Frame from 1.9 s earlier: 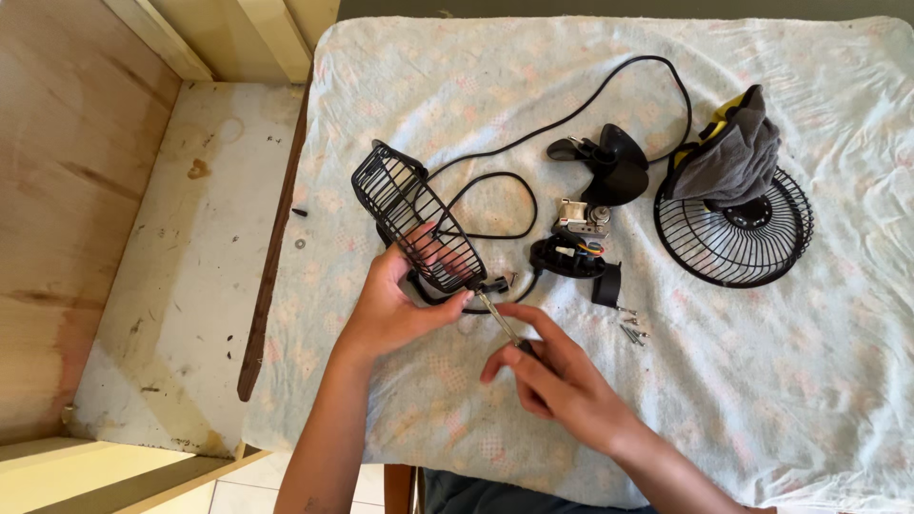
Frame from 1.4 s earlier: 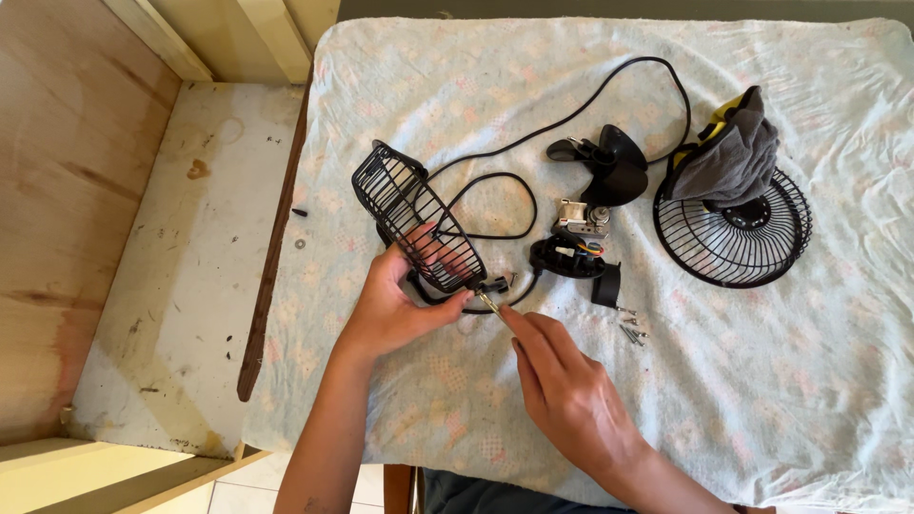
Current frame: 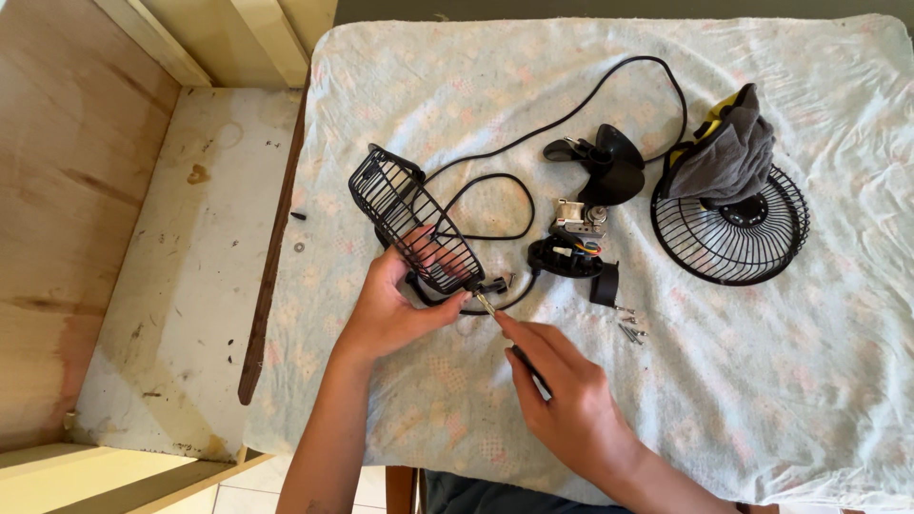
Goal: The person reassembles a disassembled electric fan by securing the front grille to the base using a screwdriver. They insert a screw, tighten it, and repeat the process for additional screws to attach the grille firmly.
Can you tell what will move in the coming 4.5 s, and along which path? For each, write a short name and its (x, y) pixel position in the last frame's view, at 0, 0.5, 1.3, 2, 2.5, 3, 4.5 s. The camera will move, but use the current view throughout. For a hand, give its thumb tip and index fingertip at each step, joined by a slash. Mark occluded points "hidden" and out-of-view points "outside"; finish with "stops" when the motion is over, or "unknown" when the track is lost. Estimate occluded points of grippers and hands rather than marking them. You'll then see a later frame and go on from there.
right hand: (512, 359)/(503, 315) (518, 356)/(518, 320) (507, 366)/(515, 307) (524, 340)/(498, 317) (512, 352)/(503, 318) stops

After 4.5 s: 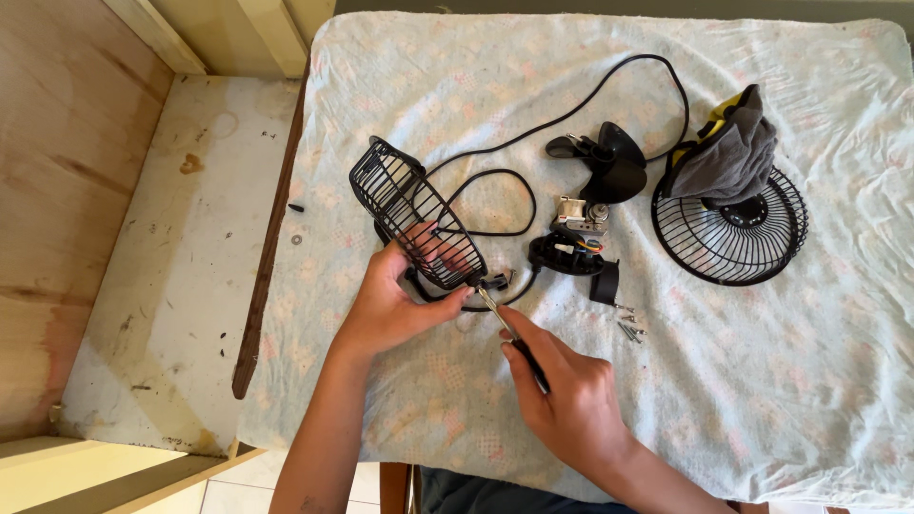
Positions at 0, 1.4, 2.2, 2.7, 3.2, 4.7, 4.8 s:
left hand: (465, 295)/(450, 240) (468, 296)/(454, 251) (468, 297)/(453, 240) (468, 296)/(455, 257) stops
right hand: (512, 349)/(508, 306) (513, 348)/(512, 309) (505, 355)/(514, 304) (522, 346)/(509, 311) (535, 323)/(490, 324) (525, 334)/(494, 303) (510, 355)/(503, 310)

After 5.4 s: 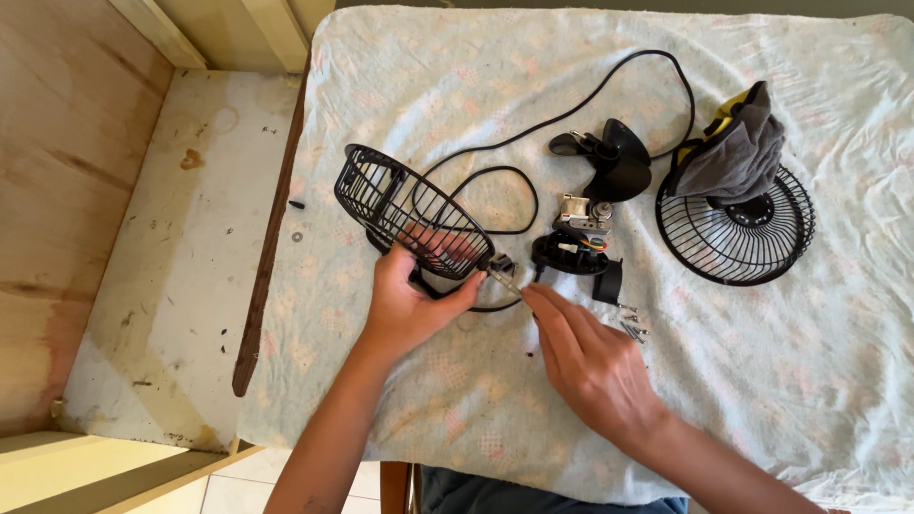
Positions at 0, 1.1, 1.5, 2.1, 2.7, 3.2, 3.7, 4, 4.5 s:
black wire fan grille with stand: (413, 216) (399, 217) (402, 219) (403, 221) (403, 223) stops
right hand: (545, 321)/(534, 287) (548, 293)/(508, 299) (540, 314)/(520, 274) (532, 313)/(509, 314) (530, 328)/(526, 262) (540, 317)/(530, 281) (538, 304)/(519, 305) (584, 310)/(536, 265) (534, 317)/(556, 289)

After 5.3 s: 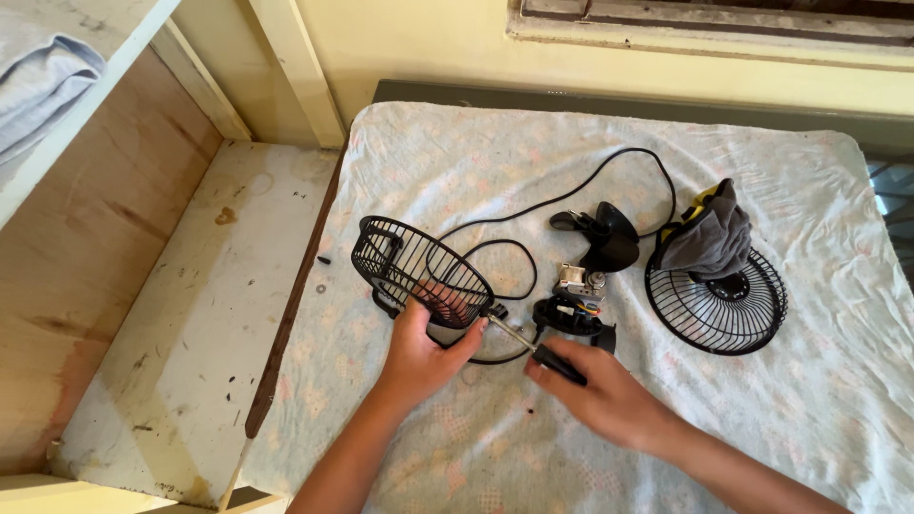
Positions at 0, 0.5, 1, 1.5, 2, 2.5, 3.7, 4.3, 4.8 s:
right hand: (530, 371)/(529, 373) (537, 362)/(566, 350) (546, 339)/(576, 382) (547, 366)/(548, 337) (540, 366)/(543, 328) (548, 347)/(541, 377) (538, 358)/(540, 352) (538, 333)/(533, 365) (534, 355)/(527, 337)

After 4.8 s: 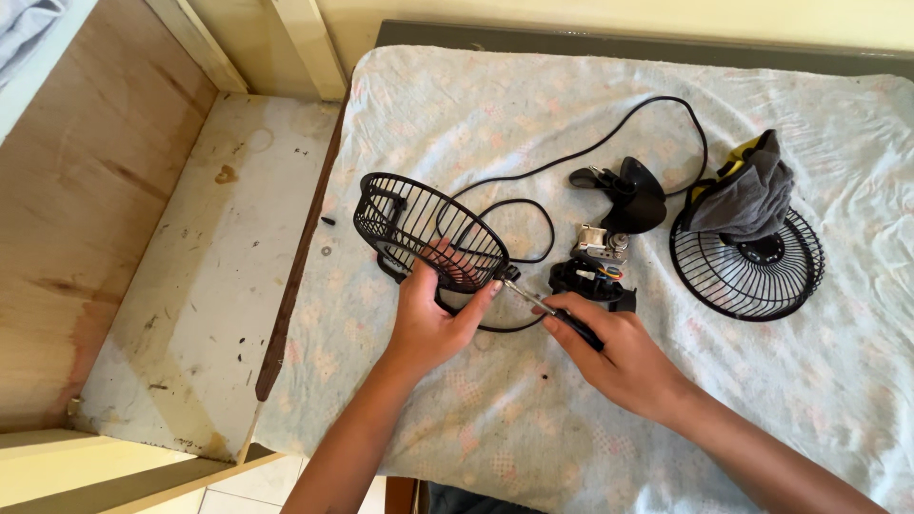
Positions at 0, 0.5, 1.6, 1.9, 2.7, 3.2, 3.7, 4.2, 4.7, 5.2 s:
black wire fan grille with stand: (430, 236) (431, 236) (430, 235) (430, 235) (434, 236) (454, 246) (451, 251) (468, 246) (481, 258) (498, 239)
black-handled screwdriver: (558, 314) (559, 314) (555, 314) (555, 312) (580, 348) (575, 343) (575, 351) (586, 343) stops
left hand: (494, 284)/(471, 260) (494, 285)/(472, 262) (493, 286)/(472, 267) (495, 286)/(473, 265) (496, 283)/(470, 262) (510, 278)/(504, 269) (516, 257)/(511, 253) (524, 304)/(510, 254) (416, 306)/(408, 271) (451, 286)/(442, 278)
right hand: (550, 326)/(542, 306) (551, 328)/(544, 305) (544, 325)/(554, 314) (548, 318)/(548, 323) (585, 363)/(582, 338) (589, 365)/(582, 333) (569, 360)/(556, 342) (546, 239)/(536, 201) (490, 309)/(547, 191) (483, 293)/(548, 165)

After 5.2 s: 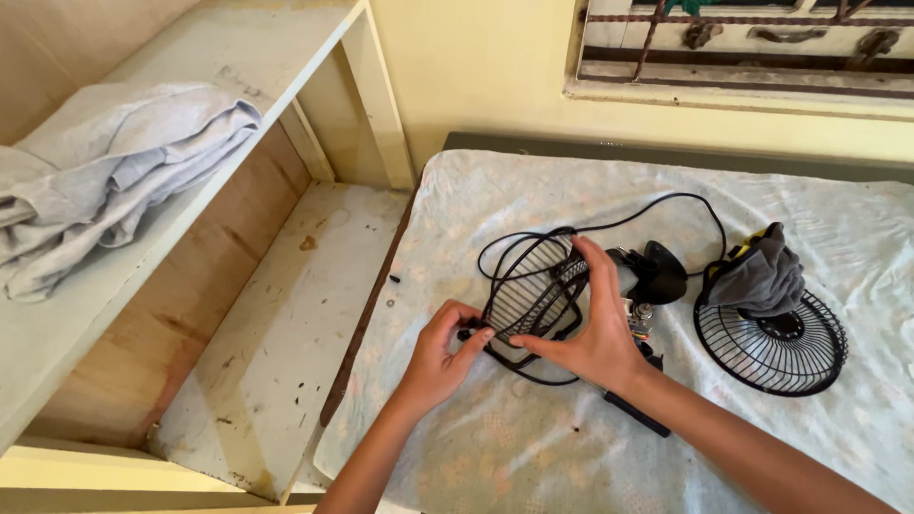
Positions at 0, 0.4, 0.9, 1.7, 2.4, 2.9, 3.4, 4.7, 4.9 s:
black wire fan grille with stand: (534, 296) (556, 259) (564, 257) (567, 255) (565, 256) (564, 259) (566, 260) (569, 250) (567, 252)
small black screw: (394, 278) (394, 278) (394, 278) (394, 278) (394, 278) (394, 278) (419, 265) hidden hidden
left hand: (491, 334)/(483, 326) (525, 312)/(506, 301) (528, 313)/(510, 301) (530, 313)/(516, 303) (529, 315)/(513, 305) (382, 276)/(383, 256) (415, 276)/(413, 269) (519, 318)/(516, 297) (527, 316)/(534, 285)
right hand: (518, 341)/(578, 236) (542, 308)/(577, 195) (557, 312)/(584, 198) (557, 310)/(590, 201) (554, 314)/(597, 196) (565, 316)/(606, 225) (588, 304)/(622, 249) (564, 326)/(559, 309) (565, 321)/(561, 301)

